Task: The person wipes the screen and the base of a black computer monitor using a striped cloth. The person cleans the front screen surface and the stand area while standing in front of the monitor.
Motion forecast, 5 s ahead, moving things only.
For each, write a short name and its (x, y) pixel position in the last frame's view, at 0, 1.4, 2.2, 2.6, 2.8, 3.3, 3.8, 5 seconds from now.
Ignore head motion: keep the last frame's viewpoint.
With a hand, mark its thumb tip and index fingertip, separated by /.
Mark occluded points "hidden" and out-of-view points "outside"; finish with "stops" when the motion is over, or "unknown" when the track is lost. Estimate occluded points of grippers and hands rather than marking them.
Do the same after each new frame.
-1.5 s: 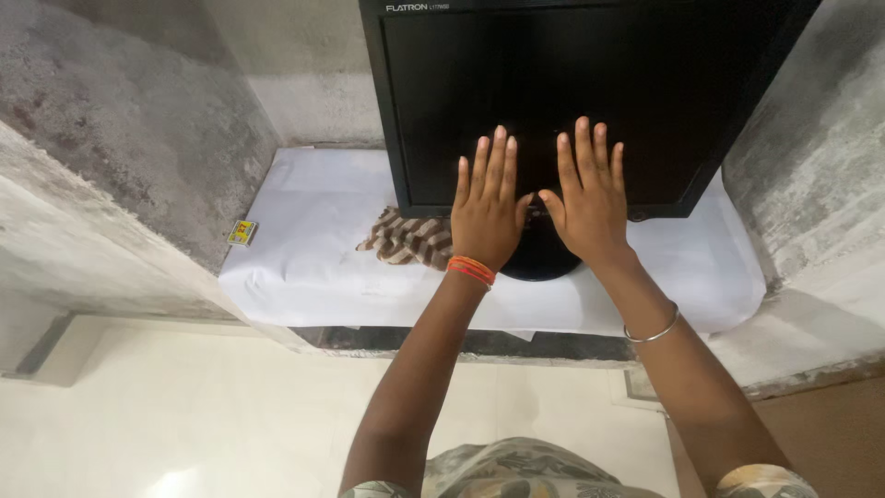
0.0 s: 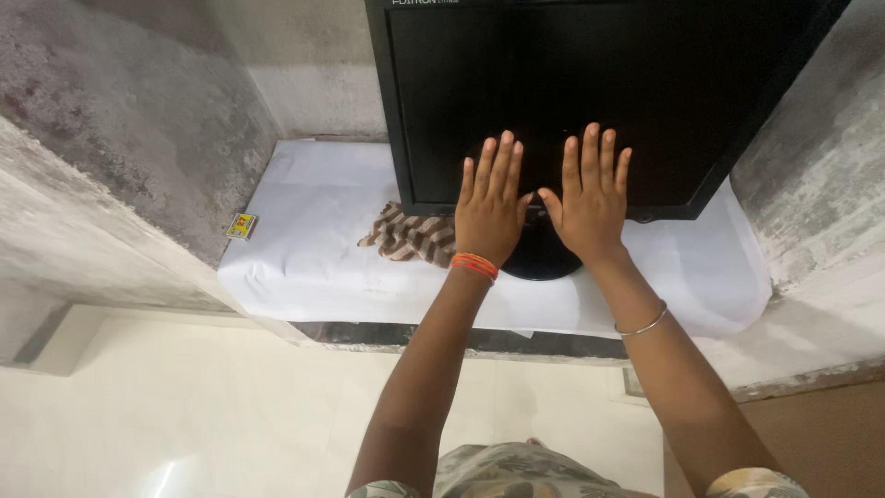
brown and white striped cloth: (412, 237) (451, 235) (598, 158) (518, 176) (497, 161) (623, 117) (663, 60) (604, 91)
left hand: (533, 193)/(517, 143) (477, 252)/(471, 247) (407, 178)/(388, 164) (405, 139)/(404, 150) (409, 135)/(405, 147) (407, 133)/(406, 149) (408, 137)/(407, 153) (417, 141)/(404, 149)
right hand: (538, 188)/(573, 139) (540, 247)/(555, 210) (655, 167)/(652, 157) (478, 215)/(495, 155) (463, 180)/(450, 141) (637, 104)/(699, 89) (676, 52)/(683, 28) (609, 97)/(608, 83)

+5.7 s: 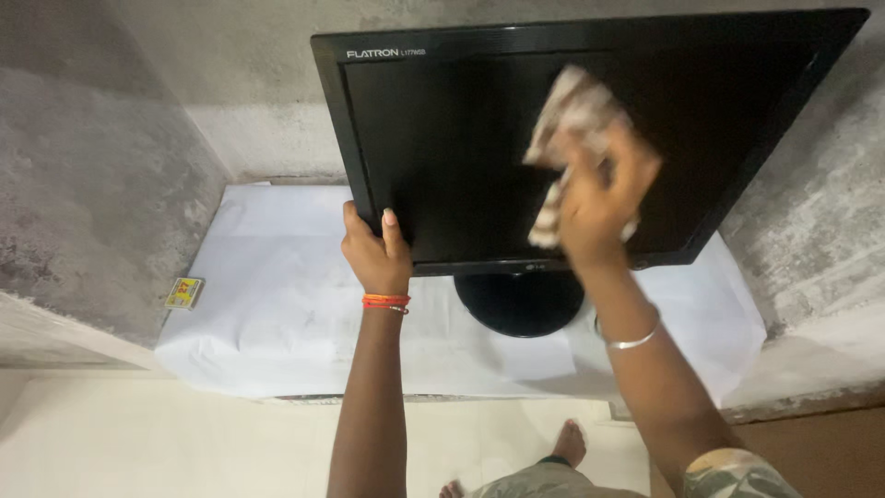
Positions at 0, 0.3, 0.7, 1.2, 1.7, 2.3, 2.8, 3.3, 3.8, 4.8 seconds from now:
brown and white striped cloth: (575, 149) (507, 251) (536, 187) (539, 119) (486, 194) (465, 224) (487, 211) (517, 123) (520, 205) (582, 171)
right hand: (576, 159)/(559, 141) (477, 263)/(481, 256) (534, 196)/(530, 175) (530, 127)/(518, 104) (469, 207)/(466, 200) (444, 233)/(438, 227) (465, 225)/(463, 217) (496, 119)/(485, 105) (495, 217)/(502, 196) (578, 173)/(562, 160)

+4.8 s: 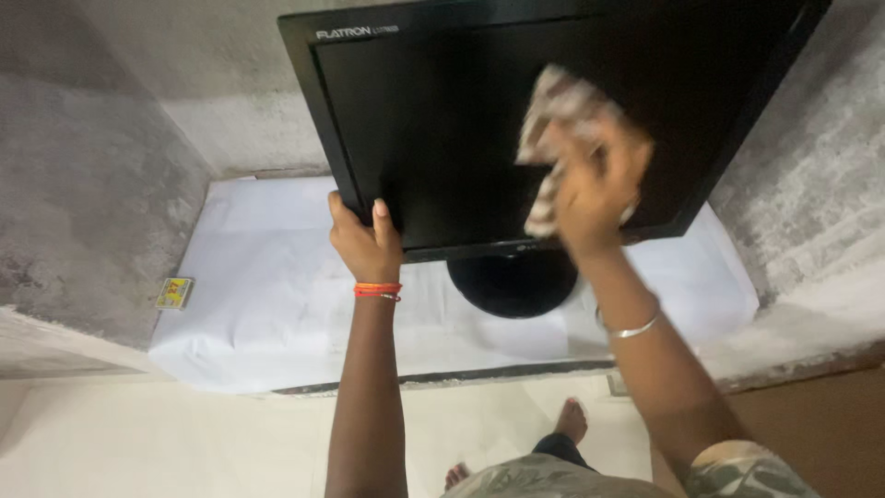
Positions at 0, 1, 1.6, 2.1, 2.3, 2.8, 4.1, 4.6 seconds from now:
brown and white striped cloth: (570, 144) (517, 219) (517, 238) (589, 176) (583, 228) (616, 210) (548, 243) (547, 238)
left hand: (380, 193)/(356, 193) (381, 193)/(356, 191) (380, 193)/(359, 195) (380, 193)/(359, 196) (383, 192)/(359, 191) (383, 196)/(358, 200) (382, 206)/(357, 195) (394, 213)/(358, 197)
right hand: (566, 146)/(549, 134) (489, 226)/(495, 224) (496, 241)/(494, 243) (581, 175)/(573, 171) (563, 225)/(565, 226) (621, 210)/(614, 206) (532, 241)/(539, 234) (516, 231)/(519, 232)

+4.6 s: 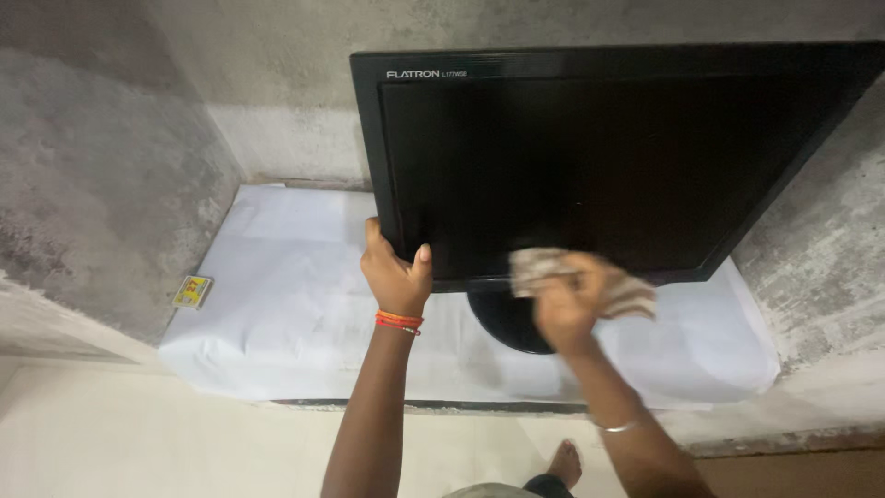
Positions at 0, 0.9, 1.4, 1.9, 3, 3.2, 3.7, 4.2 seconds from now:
brown and white striped cloth: (575, 281) (656, 273) (498, 285) (696, 210) (694, 204) (649, 224) (506, 194) (716, 186)
right hand: (544, 270)/(547, 271) (654, 263)/(644, 264) (454, 288)/(451, 285) (678, 198)/(702, 163) (638, 211)/(688, 166) (585, 219)/(640, 186) (443, 219)/(442, 169) (666, 191)/(711, 139)

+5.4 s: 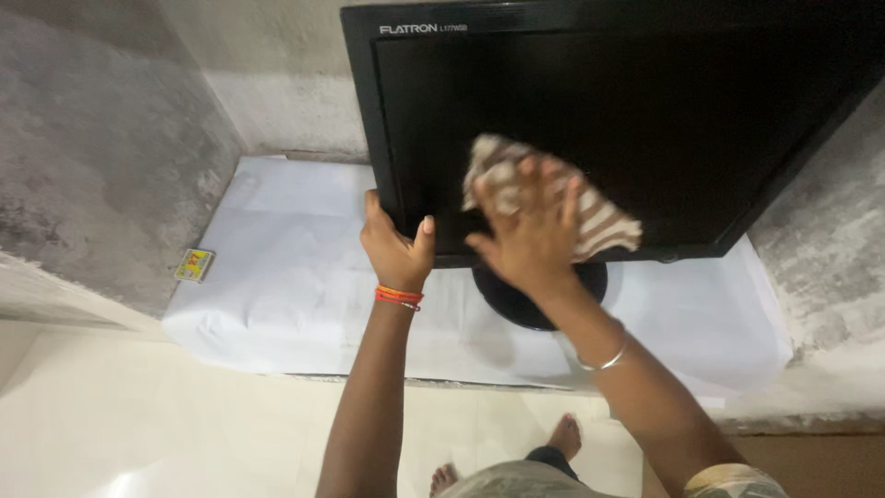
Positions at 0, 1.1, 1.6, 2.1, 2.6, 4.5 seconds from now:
brown and white striped cloth: (546, 202) (506, 240) (569, 130) (786, 124) (509, 116) hidden
right hand: (468, 240)/(480, 182) (442, 275)/(434, 231) (488, 173)/(484, 111) (728, 135)/(785, 65) (422, 154)/(437, 81) unknown

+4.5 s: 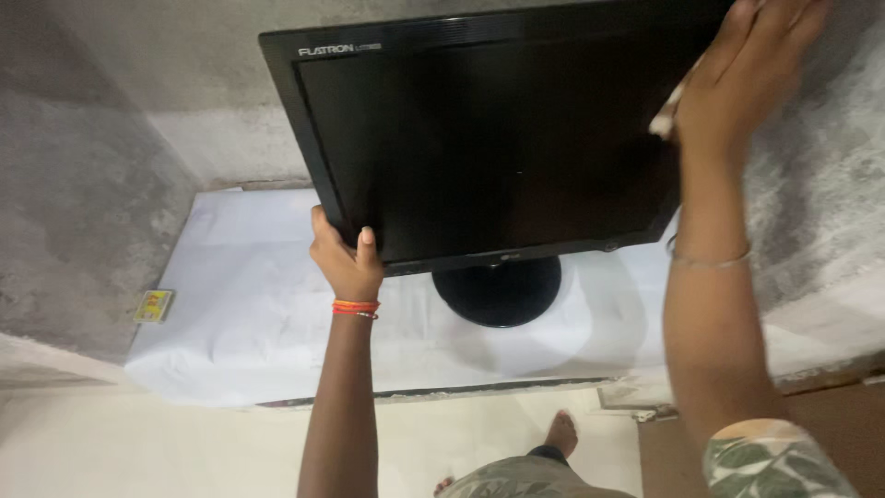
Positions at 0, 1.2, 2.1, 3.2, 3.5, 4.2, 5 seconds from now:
brown and white striped cloth: hidden (589, 199) (424, 245) (410, 198) (567, 122) (531, 224) (594, 241)
left hand: (369, 223)/(342, 208) (526, 264)/(500, 259) (514, 271)/(485, 242) (510, 266)/(477, 235) (524, 262)/(474, 254) (507, 270)/(478, 248) (522, 262)/(473, 254)

